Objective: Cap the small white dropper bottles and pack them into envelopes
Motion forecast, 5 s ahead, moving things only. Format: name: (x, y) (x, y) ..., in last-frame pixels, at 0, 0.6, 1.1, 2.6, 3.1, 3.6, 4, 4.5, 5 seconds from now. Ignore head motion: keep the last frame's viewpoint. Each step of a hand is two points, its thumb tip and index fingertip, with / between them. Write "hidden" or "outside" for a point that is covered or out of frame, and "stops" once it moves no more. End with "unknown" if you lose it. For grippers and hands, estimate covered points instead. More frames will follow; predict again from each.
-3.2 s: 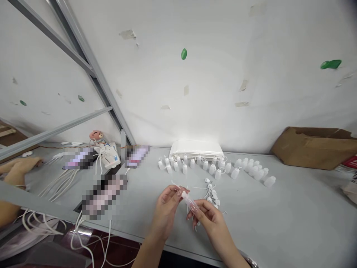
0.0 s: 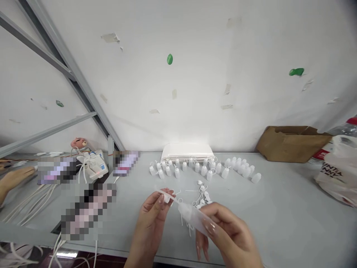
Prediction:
small translucent dropper bottle: (195, 218) (184, 212) (183, 213) (182, 213) (188, 223) (188, 216) (191, 216) (188, 218) (185, 214)
white needle-tip cap: (167, 198) (170, 201) (171, 206) (174, 203) (177, 213) (178, 210) (177, 211) (173, 214) (177, 211)
thin white tip-cover strap: (166, 194) (163, 189) (157, 202) hidden (172, 208) hidden hidden hidden hidden
left hand: (164, 195)/(165, 192) (166, 197)/(171, 192) (168, 204)/(171, 204) (173, 199)/(175, 200) (181, 220)/(185, 213) (176, 213)/(179, 212) (174, 213)/(172, 195) (176, 212)/(177, 209) (181, 211)/(182, 207)
right hand: (200, 216)/(193, 224) (186, 220)/(182, 213) (187, 210)/(183, 221) (184, 207)/(182, 222) (189, 210)/(182, 235) (189, 212)/(183, 223) (191, 222)/(184, 211) (187, 224)/(183, 214) (189, 207)/(190, 227)

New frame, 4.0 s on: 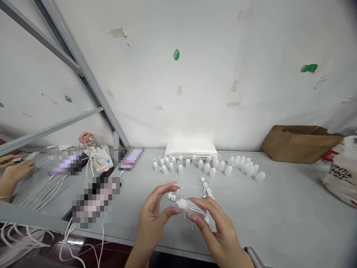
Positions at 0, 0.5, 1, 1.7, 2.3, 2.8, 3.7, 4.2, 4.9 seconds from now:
left hand: (179, 206)/(176, 189) (180, 205)/(181, 202) (185, 204)/(186, 201) (168, 192)/(173, 188) (172, 199)/(170, 206) (168, 193)/(171, 198) (174, 191)/(175, 195) (173, 190)/(174, 193) (177, 191)/(179, 196)
right hand: (194, 215)/(188, 205) (191, 217)/(187, 207) (193, 201)/(193, 220) (194, 205)/(192, 219) (195, 209)/(191, 220) (191, 212)/(190, 221) (193, 212)/(189, 214) (188, 217)/(184, 212) (188, 212)/(185, 218)

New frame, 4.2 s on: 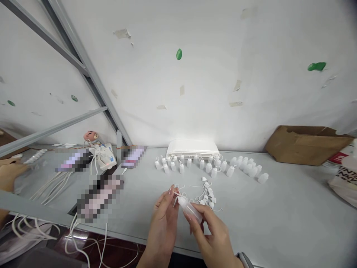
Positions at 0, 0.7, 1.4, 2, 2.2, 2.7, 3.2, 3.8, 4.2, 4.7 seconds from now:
small translucent dropper bottle: (192, 211) (190, 209) (188, 207) (175, 190) (154, 175) stops
white needle-tip cap: (182, 201) (183, 198) (182, 200) (173, 187) (154, 173) stops
thin white tip-cover strap: (177, 194) (179, 191) (178, 193) (180, 187) hidden hidden hidden hidden hidden hidden
small translucent dropper bottle: (263, 178) (263, 178) (263, 178) (263, 178) (263, 178) (263, 178) (264, 178) (244, 191) (209, 203) (200, 201)
thin white tip-cover strap: hidden hidden hidden hidden hidden hidden hidden (196, 204) (185, 188) (191, 197)
left hand: (174, 189)/(175, 191) (178, 190)/(179, 195) (176, 190)/(180, 194) (174, 190)/(170, 181) (157, 176)/(151, 166) (154, 177)/(141, 164) (178, 211)/(180, 203) (192, 204)/(193, 208) (181, 190)/(183, 193) (179, 201)/(190, 189)
right hand: (188, 216)/(185, 211) (188, 210)/(185, 216) (188, 207)/(186, 218) (189, 199)/(181, 198) (192, 200)/(187, 193) (237, 184)/(234, 180) (260, 176)/(265, 176) (241, 190)/(244, 193) (208, 202)/(208, 204) (198, 205)/(196, 199)

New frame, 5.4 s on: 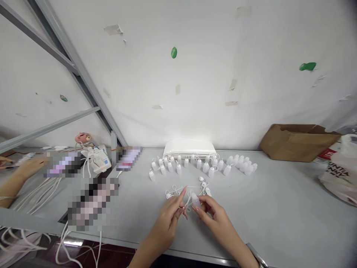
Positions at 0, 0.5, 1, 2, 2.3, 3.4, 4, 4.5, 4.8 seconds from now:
small translucent dropper bottle: (196, 202) (195, 206) (194, 206) (193, 207) (192, 209) (189, 207) (188, 213) (190, 210) (193, 211)
thin white tip-cover strap: (188, 202) (186, 216) (186, 207) (183, 210) (189, 206) (183, 214) (188, 212) (186, 223) (192, 210)
left hand: (182, 209)/(188, 190) (186, 200)/(192, 199) (187, 194)/(190, 198) (185, 195)/(187, 197) (186, 197)/(189, 197) (180, 194)/(189, 198) (180, 198)/(187, 206) (181, 197)/(187, 202) (184, 196)/(189, 200)
right hand: (195, 206)/(192, 203) (195, 210)/(192, 205) (196, 211)/(190, 200) (200, 214)/(192, 202) (196, 214)/(192, 202) (191, 204)/(195, 219) (191, 208)/(192, 221) (187, 213)/(187, 210) (191, 203)/(190, 217)

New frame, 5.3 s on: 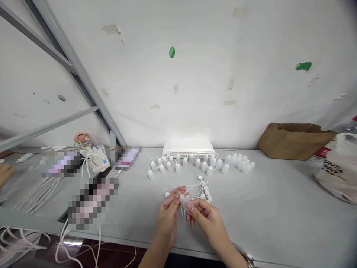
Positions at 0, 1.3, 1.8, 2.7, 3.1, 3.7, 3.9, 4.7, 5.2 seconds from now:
small translucent dropper bottle: (187, 204) (187, 201) (194, 192) (190, 196) (185, 203) (186, 204) (187, 205) (189, 202) (183, 205)
thin white tip-cover strap: (182, 208) (182, 210) (187, 199) (186, 203) (182, 210) hidden hidden (182, 207) (179, 212)
white needle-tip cap: (167, 194) hidden (167, 194) (164, 188) (167, 186) (179, 194) (180, 195) (178, 196) (175, 198)
left hand: (180, 192)/(186, 194) (179, 191)/(182, 186) (168, 195)/(165, 189) (162, 190)/(166, 185) (166, 187)/(168, 185) (178, 190)/(180, 187) (177, 190)/(181, 189) (177, 194)/(178, 194) (175, 196)/(176, 196)
right hand: (188, 205)/(185, 210) (191, 198)/(185, 209) (196, 193)/(193, 202) (193, 196)/(190, 205) (185, 203)/(183, 209) (185, 203)/(181, 208) (186, 203)/(182, 206) (189, 200)/(186, 206) (187, 202)/(186, 215)

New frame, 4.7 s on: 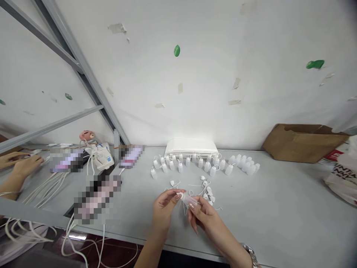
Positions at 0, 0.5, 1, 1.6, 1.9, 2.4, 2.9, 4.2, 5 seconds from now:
small translucent dropper bottle: (191, 203) (186, 205) (186, 208) (202, 192) (202, 194) (195, 206) (196, 208) (148, 185) (149, 184)
thin white tip-cover strap: (185, 207) (182, 212) (179, 217) (187, 197) (185, 194) (181, 196) (180, 198) (144, 182) (145, 183)
white needle-tip cap: (181, 196) (178, 198) (180, 199) (194, 184) (193, 187) (185, 202) (185, 203) (149, 182) (149, 182)
left hand: (180, 194)/(181, 193) (178, 196)/(179, 196) (178, 196)/(180, 197) (180, 193)/(187, 193) (181, 196)/(181, 193) (179, 193)/(180, 191) (181, 194)/(182, 193) (154, 184)/(147, 177) (172, 193)/(170, 185)
right hand: (192, 200)/(189, 206) (190, 202)/(189, 215) (189, 205)/(188, 217) (201, 193)/(199, 192) (201, 197)/(198, 195) (196, 211)/(193, 204) (196, 214)/(191, 206) (199, 202)/(193, 197) (251, 166)/(255, 166)

